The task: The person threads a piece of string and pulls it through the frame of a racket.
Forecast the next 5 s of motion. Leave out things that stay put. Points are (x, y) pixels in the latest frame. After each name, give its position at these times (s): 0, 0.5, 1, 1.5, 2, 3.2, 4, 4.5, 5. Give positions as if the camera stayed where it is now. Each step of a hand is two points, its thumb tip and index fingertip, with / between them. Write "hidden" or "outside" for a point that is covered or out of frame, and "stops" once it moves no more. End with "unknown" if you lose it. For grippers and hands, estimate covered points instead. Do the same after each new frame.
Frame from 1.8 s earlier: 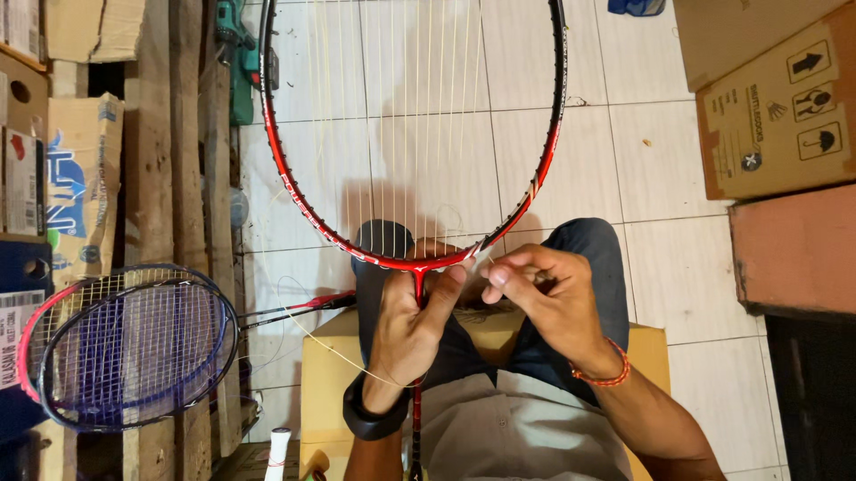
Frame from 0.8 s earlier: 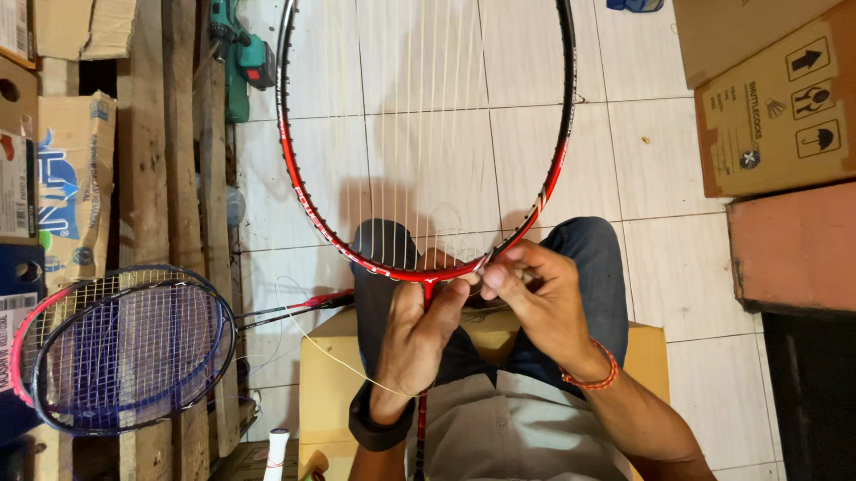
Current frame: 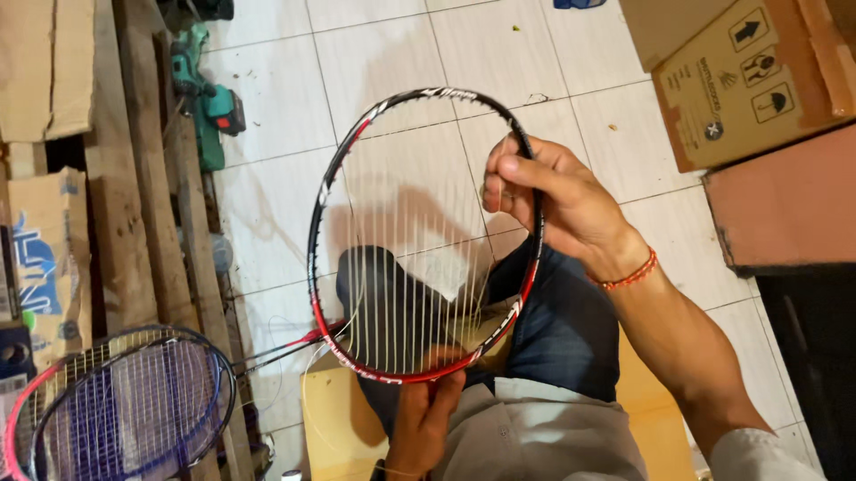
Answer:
red and black badminton racket: (425, 237) (429, 239) (433, 239) (417, 242) (416, 241) (361, 171) (373, 191) (373, 192) (385, 174)
pale racket string: (484, 214) (500, 200) (497, 179) (485, 167) (477, 162) (436, 283) (452, 270) (452, 270) (450, 285)
left hand: (460, 373)/(466, 365) (469, 374)/(479, 357) (469, 374)/(476, 351) (456, 377)/(463, 362) (456, 376)/(469, 355) (422, 299)/(425, 280) (435, 310)/(465, 282) (433, 310)/(466, 287) (431, 302)/(453, 306)
right hand: (503, 166)/(498, 170) (501, 165)/(509, 170) (517, 129)/(512, 100) (528, 99)/(531, 84) (529, 92)/(547, 82) (452, 311)/(434, 308) (458, 257)/(448, 253) (456, 259)/(445, 255) (470, 274)/(452, 267)

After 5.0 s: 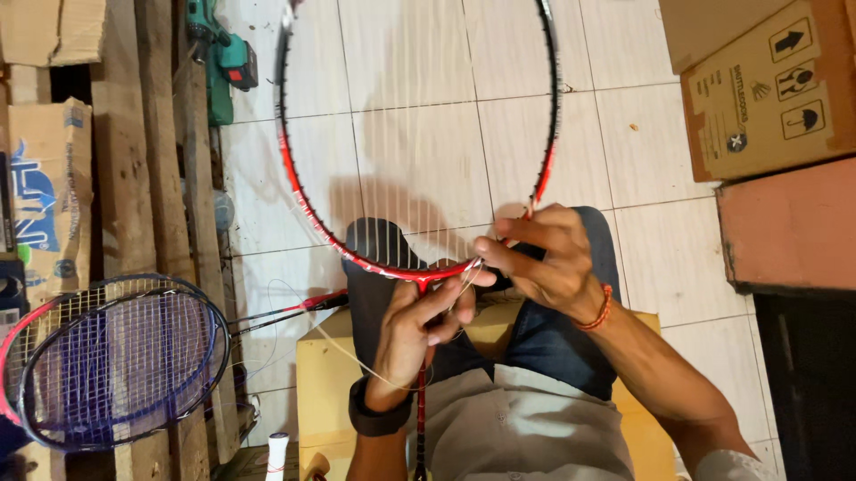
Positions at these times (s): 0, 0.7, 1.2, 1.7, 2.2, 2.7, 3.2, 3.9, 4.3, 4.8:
red and black badminton racket: (419, 140) (282, 138) (346, 134) (387, 116) (340, 73) outside (383, 67) (419, 84) (291, 67) (371, 79)
pale racket string: (473, 265) (434, 266) (458, 254) (474, 240) (460, 255) (521, 203) (457, 213) (501, 232) (441, 257) (465, 246)
left hand: (452, 280)/(473, 286) (384, 285)/(422, 260) (422, 275)/(455, 263) (441, 268)/(476, 274) (435, 282)/(467, 273) (489, 195)/(505, 243) (421, 213)/(438, 232) (456, 244)/(482, 256) (408, 239)/(439, 237) (434, 238)/(466, 243)
right hand: (495, 256)/(478, 247) (498, 223)/(507, 231) (470, 224)/(485, 250) (512, 225)/(522, 263) (483, 267)/(501, 279) (543, 195)/(536, 229) (488, 193)/(479, 193) (530, 231)/(523, 212) (488, 237)/(495, 246) (479, 218)/(489, 250)

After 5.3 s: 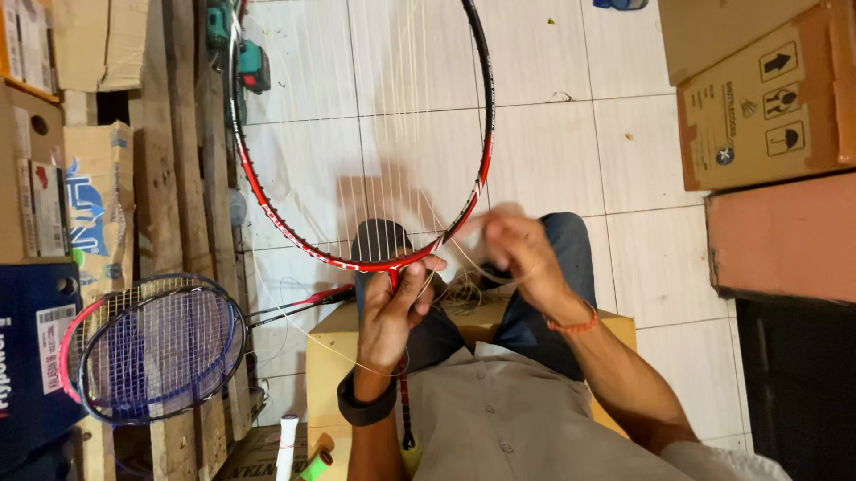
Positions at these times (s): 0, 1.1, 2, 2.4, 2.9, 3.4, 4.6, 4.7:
red and black badminton racket: (362, 134) (329, 129) (321, 125) (317, 130) (317, 135) (310, 140) (343, 126) (294, 135)
pale racket string: (461, 257) (440, 240) (448, 261) (450, 252) (436, 280) (415, 275) (438, 249) (431, 241)
left hand: (416, 262)/(444, 268) (394, 243)/(431, 250) (381, 241)/(416, 267) (403, 246)/(423, 250) (406, 244)/(424, 242) (389, 247)/(403, 258) (396, 239)/(426, 262) (362, 243)/(397, 251)
right hand: (493, 229)/(486, 241) (464, 214)/(478, 235) (467, 242)/(477, 242) (496, 217)/(487, 192) (452, 324)/(454, 336) (555, 222)/(530, 199) (449, 227)/(457, 254) (475, 218)/(476, 237)

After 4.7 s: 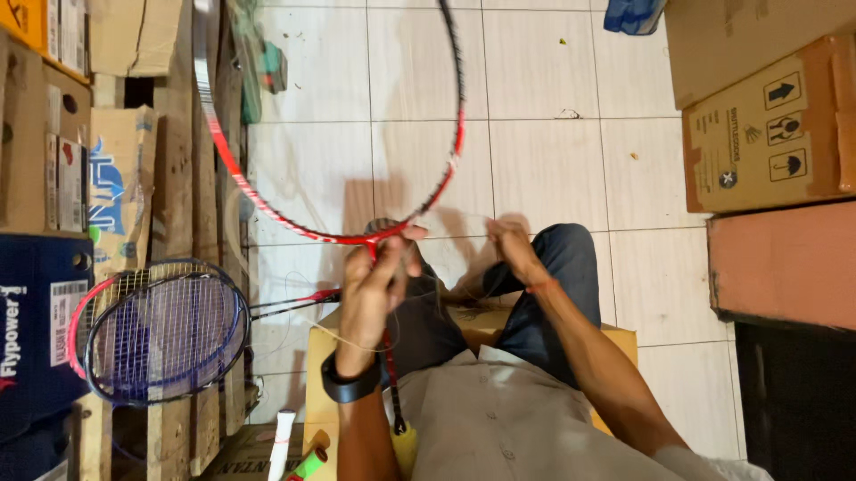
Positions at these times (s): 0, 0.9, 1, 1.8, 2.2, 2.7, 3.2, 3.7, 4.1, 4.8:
red and black badminton racket: (334, 123) (373, 126) (376, 122) (316, 136) (353, 133) (410, 128) (403, 139) (402, 146) (418, 145) (453, 171)
pale racket string: (448, 240) (457, 240) (459, 233) (449, 247) (456, 242) (454, 272) (486, 261) (479, 260) (477, 267) (518, 207)
left hand: (389, 231)/(421, 243) (418, 232)/(440, 272) (423, 233)/(445, 267) (385, 235)/(416, 264) (422, 241)/(437, 237) (449, 242)/(458, 266) (460, 261)/(459, 289) (462, 260)/(450, 300) (462, 270)/(461, 293) (473, 322)/(486, 317)
right hand: (489, 225)/(489, 243) (482, 238)/(489, 238) (492, 207)/(484, 197) (489, 255)/(489, 261) (499, 234)/(495, 238) (465, 267)/(486, 299) (505, 263)/(490, 251) (490, 266)/(491, 270) (489, 259)/(483, 256) (550, 144)/(551, 154)

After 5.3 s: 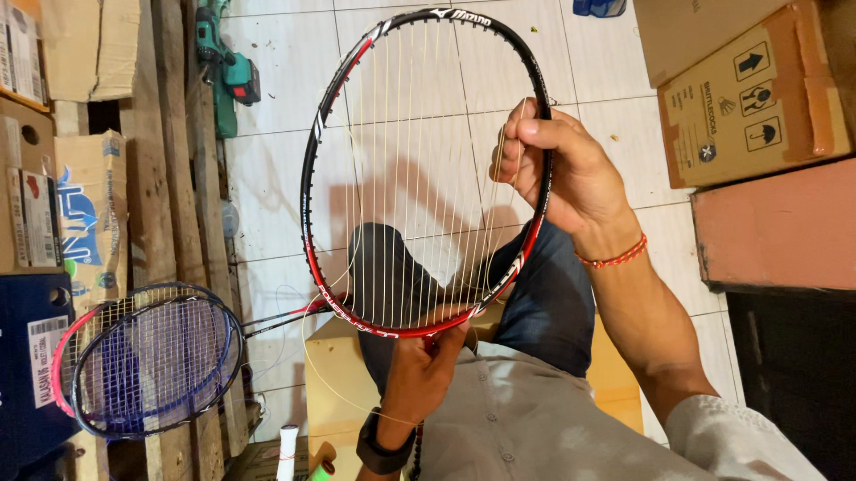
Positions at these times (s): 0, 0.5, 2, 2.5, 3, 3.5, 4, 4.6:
red and black badminton racket: (425, 174) (437, 176) (401, 174) (403, 175) (414, 177) (406, 157) stops
pale racket string: (495, 187) (514, 163) (466, 149) (466, 149) (469, 172) (466, 236) (465, 260) (469, 245)
left hand: (464, 325)/(474, 312) (467, 327)/(472, 307) (444, 308)/(449, 300) (446, 308)/(454, 303) (445, 306)/(456, 289) (443, 282)/(472, 253) (439, 291)/(458, 278) (468, 288)/(460, 267)
right hand: (519, 130)/(520, 136) (535, 97)/(539, 52) (508, 75)/(513, 63) (507, 76)/(514, 63) (498, 101)/(511, 85) (485, 170)/(481, 132) (474, 250)/(466, 250) (477, 237)/(470, 232)

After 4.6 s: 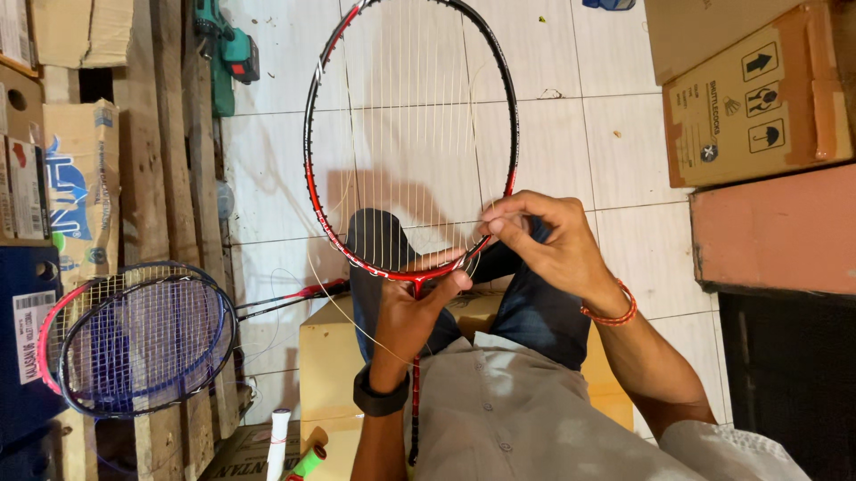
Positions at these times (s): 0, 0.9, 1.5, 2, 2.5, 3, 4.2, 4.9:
red and black badminton racket: (411, 140) (409, 142) (403, 143) (410, 127) (365, 132) (361, 128) (325, 145) (292, 155)
pale racket string: (477, 234) (477, 229) (470, 239) (478, 238) (458, 257) (442, 239) (449, 252) (425, 269)
left hand: (473, 278)/(465, 256) (472, 269)/(473, 272) (462, 272)/(462, 285) (444, 253)/(459, 244) (430, 264)/(450, 257) (423, 236)/(439, 264) (412, 270)/(429, 275) (392, 275)/(415, 264)
right hand: (486, 225)/(479, 220) (484, 221)/(476, 216) (486, 234)/(473, 240) (512, 227)/(510, 220) (485, 228)/(498, 253) (484, 197)/(460, 225) (481, 241)/(491, 245) (475, 204)/(488, 227)

